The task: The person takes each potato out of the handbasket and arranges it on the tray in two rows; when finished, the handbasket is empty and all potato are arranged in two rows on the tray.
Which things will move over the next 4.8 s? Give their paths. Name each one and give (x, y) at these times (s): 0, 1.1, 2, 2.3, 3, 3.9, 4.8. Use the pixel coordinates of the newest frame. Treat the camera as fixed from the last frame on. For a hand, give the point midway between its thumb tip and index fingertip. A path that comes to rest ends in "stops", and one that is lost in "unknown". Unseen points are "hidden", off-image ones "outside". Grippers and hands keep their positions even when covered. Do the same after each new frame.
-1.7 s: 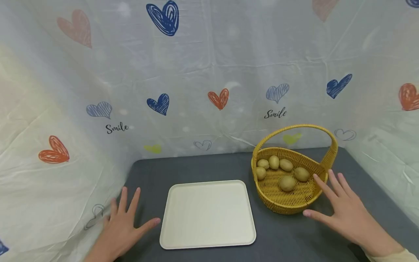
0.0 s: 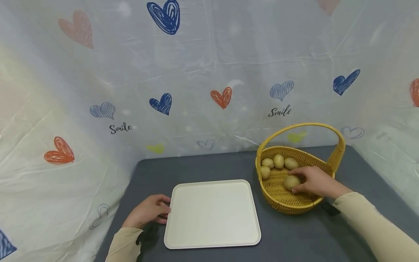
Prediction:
yellow-brown potato: (292, 183) (236, 189) (190, 194) stops
right hand: (288, 183) (233, 189) (187, 194) (188, 196) (189, 195) (192, 195) (306, 174)

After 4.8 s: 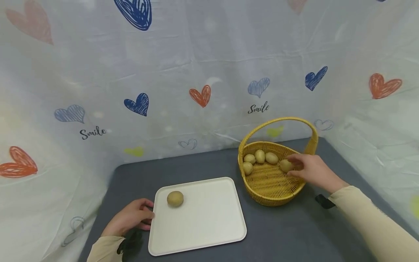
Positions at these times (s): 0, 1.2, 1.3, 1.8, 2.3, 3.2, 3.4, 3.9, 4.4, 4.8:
yellow-brown potato: (286, 166) (285, 166) (284, 165) (269, 169) (229, 185) (198, 194) stops
right hand: (285, 166) (281, 166) (281, 166) (266, 169) (227, 186) (195, 194) stops

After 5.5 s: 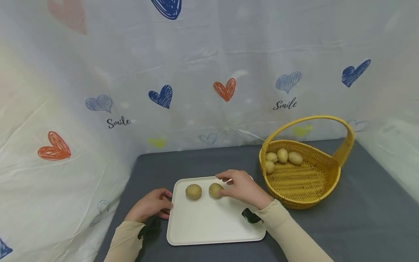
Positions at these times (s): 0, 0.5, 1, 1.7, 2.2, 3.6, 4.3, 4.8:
yellow-brown potato: (282, 156) (282, 156) (282, 156) (282, 156) (282, 156) (261, 179) (236, 186) (235, 187)
right hand: (215, 185) (268, 179) (285, 152) (280, 155) (279, 157) (260, 179) (234, 185) (234, 187)

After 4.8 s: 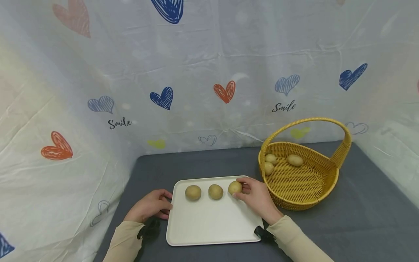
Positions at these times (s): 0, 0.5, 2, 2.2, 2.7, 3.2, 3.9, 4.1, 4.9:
yellow-brown potato: (295, 160) (295, 160) (295, 160) (295, 160) (295, 160) (294, 160) (292, 163) (292, 164) (259, 183)
right hand: (234, 188) (236, 189) (237, 190) (237, 188) (287, 158) (294, 154) (290, 161) (289, 161) (255, 183)

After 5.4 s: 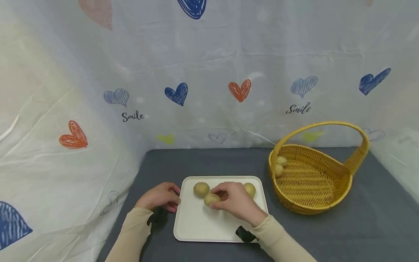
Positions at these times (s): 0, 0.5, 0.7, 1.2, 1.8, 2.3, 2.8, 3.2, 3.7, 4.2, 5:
yellow-brown potato: (212, 200) (199, 214) stops
right hand: (209, 200) (196, 215) (196, 216) (194, 217) (194, 215) (200, 209) (261, 187) (289, 165) (286, 158) stops

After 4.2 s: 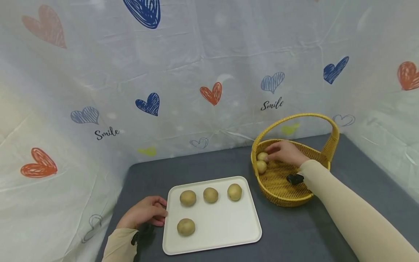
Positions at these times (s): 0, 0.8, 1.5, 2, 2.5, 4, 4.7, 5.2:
yellow-brown potato: (263, 157) (265, 157) (270, 164) (234, 191) (212, 215) (211, 221) stops
right hand: (263, 155) (264, 155) (271, 163) (235, 189) (211, 215) (210, 220) (210, 222) (210, 223)

